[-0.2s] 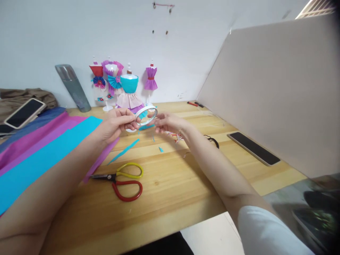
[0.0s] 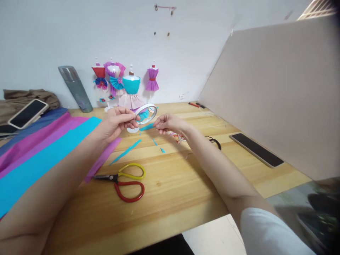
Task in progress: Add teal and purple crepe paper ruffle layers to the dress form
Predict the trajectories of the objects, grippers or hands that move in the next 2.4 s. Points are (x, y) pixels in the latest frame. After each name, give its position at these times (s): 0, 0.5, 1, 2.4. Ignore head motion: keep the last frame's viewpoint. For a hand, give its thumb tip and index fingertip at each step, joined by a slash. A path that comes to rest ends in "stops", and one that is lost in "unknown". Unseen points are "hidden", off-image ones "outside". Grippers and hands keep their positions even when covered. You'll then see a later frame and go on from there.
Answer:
white double-sided tape roll: (146, 114) (145, 115) (133, 110) (137, 111)
scissors with red and yellow handles: (121, 180) (123, 182) (155, 134) (148, 127)
left hand: (139, 116)/(135, 119) (139, 118)/(136, 122) (127, 113)/(125, 114) (133, 115)/(130, 119)
right hand: (153, 130)/(154, 126) (128, 188)/(112, 177) (171, 143)/(142, 136) (147, 115)/(138, 127)

